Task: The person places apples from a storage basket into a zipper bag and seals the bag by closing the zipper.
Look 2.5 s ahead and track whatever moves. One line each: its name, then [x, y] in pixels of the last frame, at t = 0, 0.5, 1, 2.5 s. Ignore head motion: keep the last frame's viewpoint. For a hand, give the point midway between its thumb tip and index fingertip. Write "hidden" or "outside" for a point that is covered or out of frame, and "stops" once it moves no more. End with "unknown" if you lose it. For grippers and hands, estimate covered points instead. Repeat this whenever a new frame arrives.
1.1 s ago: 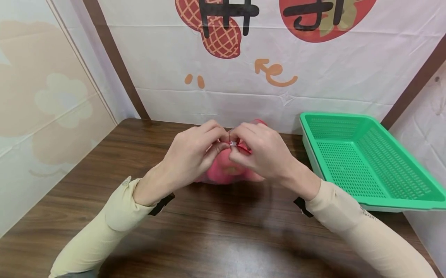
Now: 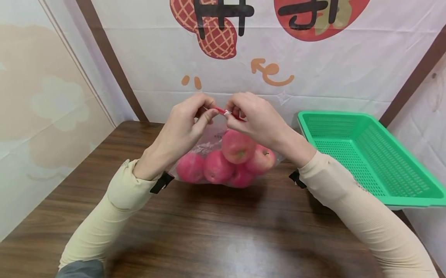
left hand: [209, 113] [213, 117] [200, 108] [161, 106]
right hand: [223, 115] [218, 118] [224, 120] [278, 129]

